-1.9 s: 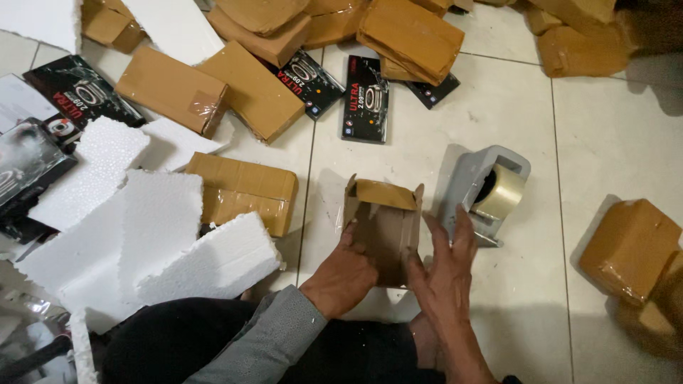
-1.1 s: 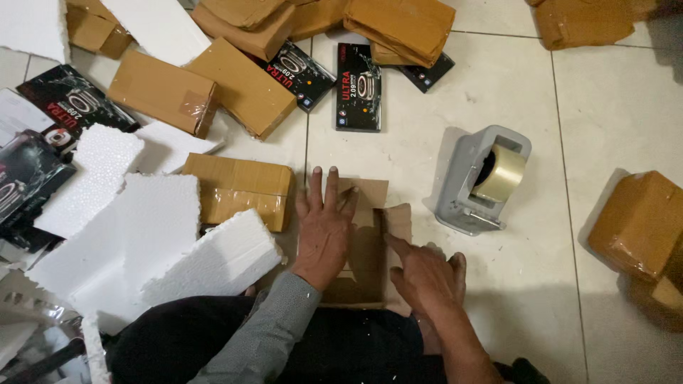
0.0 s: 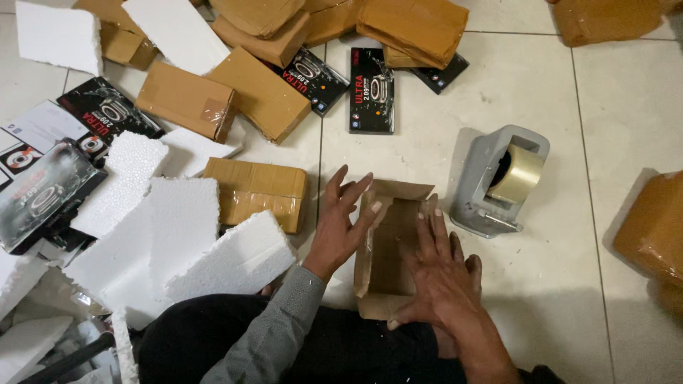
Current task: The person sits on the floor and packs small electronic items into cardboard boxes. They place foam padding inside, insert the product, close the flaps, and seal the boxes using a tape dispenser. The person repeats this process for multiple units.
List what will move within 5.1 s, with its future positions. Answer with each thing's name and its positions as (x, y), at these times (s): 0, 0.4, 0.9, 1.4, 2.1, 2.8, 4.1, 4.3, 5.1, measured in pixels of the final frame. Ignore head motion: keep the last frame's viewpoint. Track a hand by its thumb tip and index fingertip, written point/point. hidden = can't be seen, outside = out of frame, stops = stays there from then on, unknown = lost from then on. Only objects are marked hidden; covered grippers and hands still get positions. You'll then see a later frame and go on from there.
open brown cardboard box: (395, 249) (399, 243) (389, 255) (389, 255) (384, 222) (380, 251) (397, 223) (397, 214) (420, 207)
white foam padding piece: (235, 259) (235, 259) (235, 259) (244, 259) (379, 302) (386, 254) (406, 220) (407, 215) (426, 208)
left hand: (378, 206)/(370, 177) (320, 195)/(318, 171) (127, 242)/(129, 237) (242, 272)/(235, 219) (369, 264)/(369, 244) (365, 223)/(358, 205) (385, 256)/(388, 239) (389, 253)/(388, 242) (407, 258)/(428, 220)
right hand: (397, 336)/(400, 243) (391, 271)/(408, 238) (404, 270)/(429, 234) (407, 285)/(452, 249) (409, 284)/(422, 238) (433, 283)/(436, 234) (427, 286)/(425, 257) (413, 285)/(421, 258) (415, 275)/(403, 253)

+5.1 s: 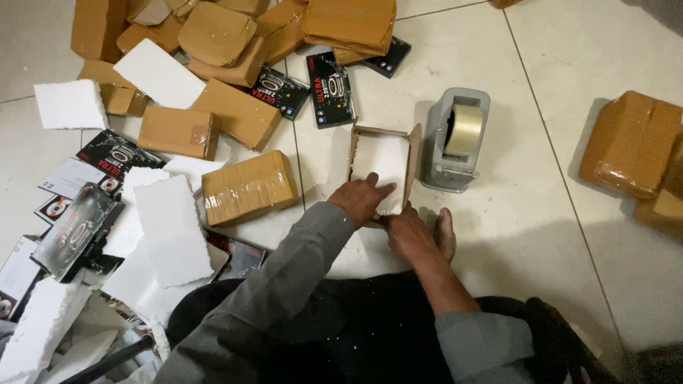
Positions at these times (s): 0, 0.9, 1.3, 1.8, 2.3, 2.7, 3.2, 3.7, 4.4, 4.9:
open brown cardboard box: (382, 174) (370, 177) (367, 177) (381, 185) (385, 182) (377, 200) (370, 206) (359, 217) (356, 222) (351, 210)
white foam padding piece: (381, 171) (371, 171) (368, 170) (382, 181) (386, 181) (374, 193) (366, 204) (359, 219) (353, 220) (351, 208)
left hand: (380, 221)/(392, 183) (390, 210)/(372, 179) (381, 207)/(366, 180) (368, 201)/(400, 174) (372, 203)/(398, 176) (386, 207)/(398, 189) (382, 231)/(368, 229) (394, 261)/(389, 255) (374, 244)/(374, 207) (371, 235)/(373, 187)
right hand: (397, 238)/(385, 221) (388, 227)/(378, 218) (385, 235)/(380, 229) (400, 255)/(399, 249) (405, 214)/(424, 202) (404, 225)/(413, 213) (404, 223)/(414, 211) (406, 226)/(408, 214) (394, 240)/(399, 225) (385, 231)/(393, 220)

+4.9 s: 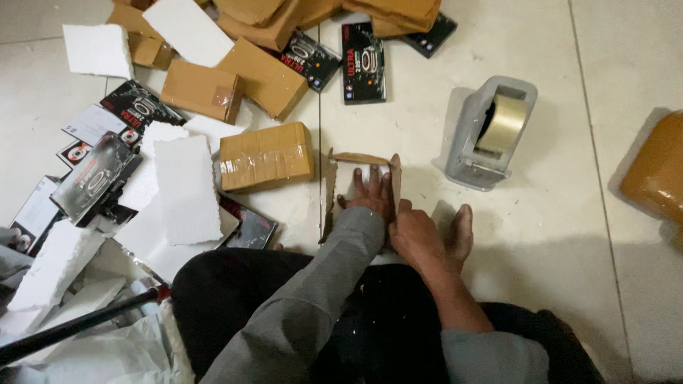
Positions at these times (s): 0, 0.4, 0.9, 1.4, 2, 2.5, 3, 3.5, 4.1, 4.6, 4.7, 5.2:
open brown cardboard box: (363, 199) (360, 202) (363, 201) (371, 194) (373, 193) (375, 175) (371, 183) (396, 111) (392, 71) stops
white foam padding piece: (363, 197) (359, 200) (360, 196) (365, 191) (369, 192) (369, 190) (369, 190) (394, 102) (394, 75) stops
black ULTRA watch box lid: (364, 63) (364, 63) (364, 63) (364, 63) (364, 63) (359, 46) (333, 74) (314, 151) (324, 142) (330, 149) (333, 147) (348, 155)
white box tray with orange-strap smartwatch: hidden hidden hidden hidden hidden hidden (341, 92) (352, 166) (366, 174) (359, 176) (361, 173) (369, 163)
left hand: (379, 227)/(387, 179) (371, 232)/(386, 184) (379, 225)/(385, 179) (368, 223)/(390, 175) (384, 233)/(394, 174) (385, 80)/(342, 42) (311, 109)/(331, 112) (309, 201)/(347, 167) (338, 159)/(354, 160) (344, 169)/(347, 162) (344, 164)/(345, 155) (360, 177)/(354, 159)
right hand: (394, 225)/(404, 214) (393, 228)/(401, 218) (395, 226)/(406, 212) (402, 222)/(414, 210) (406, 219)/(418, 211) (411, 194)/(434, 172) (392, 219)/(396, 212) (401, 170)/(403, 155) (389, 174)/(386, 156) (351, 201)/(374, 169) (354, 196)/(369, 166) (361, 196)/(375, 161)

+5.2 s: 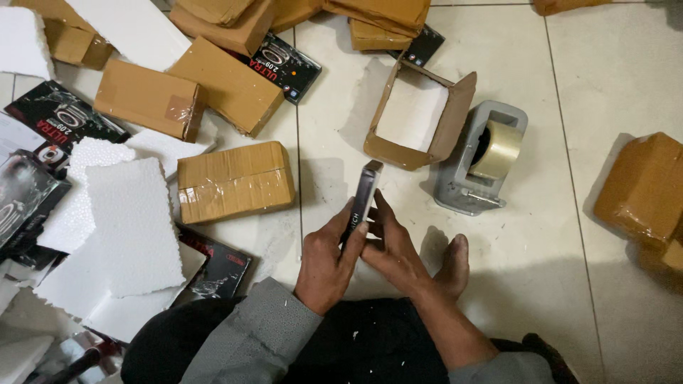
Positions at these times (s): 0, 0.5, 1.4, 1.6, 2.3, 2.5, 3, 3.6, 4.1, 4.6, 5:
black ULTRA watch box lid: (360, 213) (345, 226) (297, 199) (324, 220) (343, 245) stops
white box tray with orange-strap smartwatch: (369, 203) (361, 234) (395, 187) (428, 168) (391, 178) (389, 180) (402, 196) (381, 192) (391, 203) (379, 230) (381, 228)
left hand: (364, 226)/(353, 199) (360, 226)/(331, 176) (326, 211)/(285, 159) (344, 245)/(327, 183) (342, 197)/(353, 182) (347, 202)/(356, 190) (353, 209)/(363, 200) (321, 184)/(339, 174) (363, 223)/(343, 183) (355, 210)/(340, 183) (359, 213)/(342, 207)
right hand: (359, 240)/(370, 193) (377, 225)/(356, 215) (420, 193)/(413, 183) (446, 187)/(446, 169) (408, 199)/(426, 175) (393, 200)/(451, 159) (360, 227)/(401, 157) (311, 281)/(320, 235) (453, 200)/(450, 193) (424, 205)/(422, 196) (413, 202)/(414, 199)

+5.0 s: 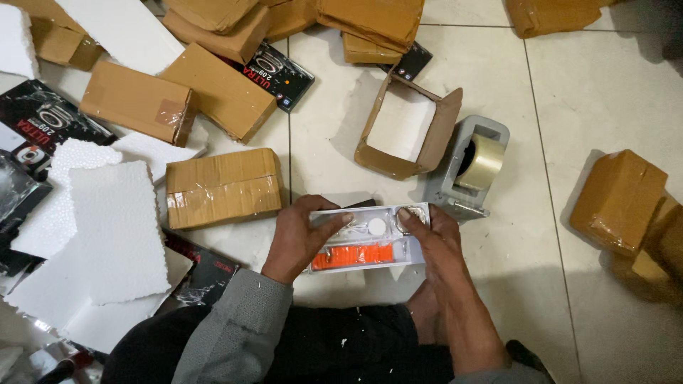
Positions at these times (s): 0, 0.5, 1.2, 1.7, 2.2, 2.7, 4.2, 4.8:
black ULTRA watch box lid: (357, 204) (357, 204) (357, 204) (357, 204) (357, 204) (357, 204) (336, 233) (316, 208)
white box tray with orange-strap smartwatch: (369, 237) (368, 219) (337, 208) (378, 199) (383, 209) (390, 225) (434, 170) (468, 169)
left hand: (348, 222)/(332, 216) (349, 217)/(340, 224) (303, 190)/(313, 196) (316, 200)/(330, 205) (324, 196)/(342, 202) (355, 222)/(360, 234) (337, 268)/(334, 200) (335, 232)/(303, 182)
right hand: (400, 212)/(401, 210) (397, 210)/(398, 194) (347, 235)/(369, 200) (389, 215)/(376, 221) (372, 220)/(374, 218) (406, 201)/(399, 195) (462, 200)/(456, 187) (494, 197)/(489, 185)

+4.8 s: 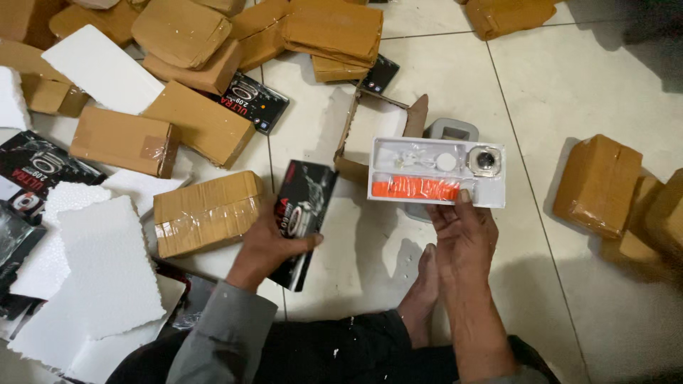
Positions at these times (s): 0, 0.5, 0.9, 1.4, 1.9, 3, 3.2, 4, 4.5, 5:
black ULTRA watch box lid: (301, 222) (322, 229) (292, 210) (319, 229) (304, 227) (332, 224) (331, 223) (336, 201) (353, 199) (320, 209)
white box tray with orange-strap smartwatch: (437, 172) (356, 255) (399, 201) (432, 180) (413, 189) (352, 251) (351, 247) hidden hidden hidden
left hand: (319, 242)/(288, 199) (333, 257)/(326, 201) (312, 233)/(273, 188) (327, 259)/(290, 200) (319, 248)/(277, 197) (342, 278)/(318, 193) (336, 278)/(318, 187) (309, 206)/(321, 215) (325, 223)/(336, 221) (301, 208)/(304, 199)
right hand: (462, 194)/(459, 184) (376, 235)/(371, 226) (427, 216)/(427, 201) (462, 203)/(463, 187) (443, 208)/(444, 194) (365, 239)/(361, 222) (365, 238)/(358, 221) (397, 218)/(392, 204) (404, 216)/(403, 207) (366, 233)/(359, 233)

